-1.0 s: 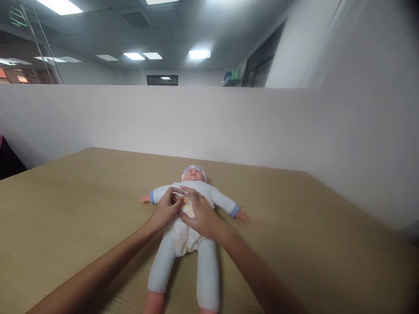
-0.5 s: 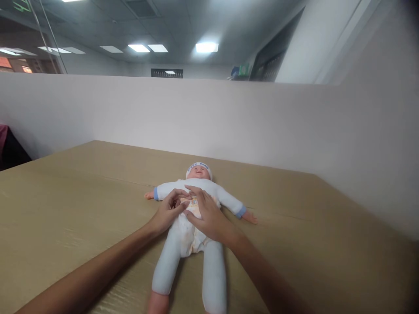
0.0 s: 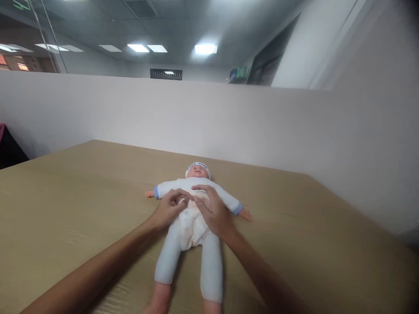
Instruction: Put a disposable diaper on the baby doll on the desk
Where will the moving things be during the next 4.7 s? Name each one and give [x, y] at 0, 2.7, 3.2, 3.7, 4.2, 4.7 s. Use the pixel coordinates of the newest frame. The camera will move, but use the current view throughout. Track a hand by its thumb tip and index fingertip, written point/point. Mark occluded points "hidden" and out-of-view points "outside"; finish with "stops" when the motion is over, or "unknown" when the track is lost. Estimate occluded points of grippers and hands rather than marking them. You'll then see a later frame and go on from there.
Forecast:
left hand: [190, 199]/[193, 199] [188, 249]/[186, 233] [185, 239]/[176, 228] [187, 240]/[184, 242] [189, 234]/[188, 233] [188, 229]/[191, 228]

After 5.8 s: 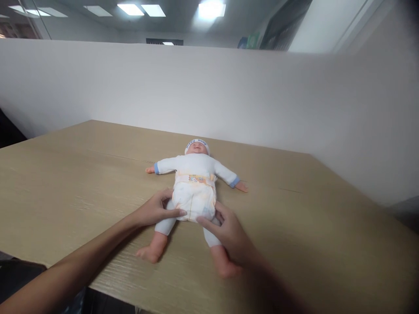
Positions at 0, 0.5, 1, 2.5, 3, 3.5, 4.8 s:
left hand: [187, 214]/[186, 206] [187, 219]/[185, 209] [182, 221]/[186, 208] [181, 219]/[190, 198] [180, 205]/[188, 200] [177, 194]/[184, 199] [169, 179]/[167, 184]
right hand: [198, 215]/[198, 205] [197, 217]/[196, 209] [197, 222]/[199, 215] [199, 220]/[202, 216] unknown

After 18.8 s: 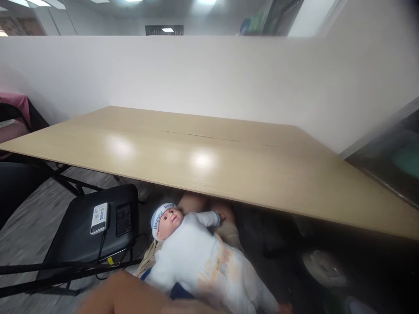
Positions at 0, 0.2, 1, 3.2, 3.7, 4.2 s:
baby doll in white outfit: [200, 260] [200, 261] [204, 261] [194, 257] [186, 260] [176, 262]
white disposable diaper with orange print: [227, 277] [223, 276] [234, 276] hidden hidden [217, 231]

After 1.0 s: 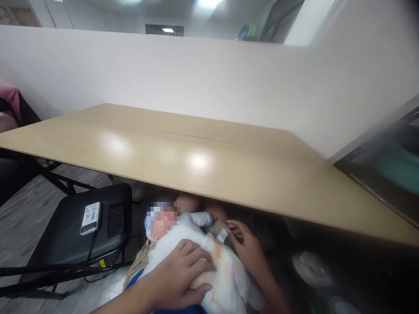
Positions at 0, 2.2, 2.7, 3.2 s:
baby doll in white outfit: [196, 262] [187, 258] [179, 261] [169, 263]
white disposable diaper with orange print: [226, 277] hidden hidden [211, 232]
left hand: [210, 289]/[216, 274] [229, 279]/[229, 248] [194, 280]/[204, 252] [175, 268]/[187, 248]

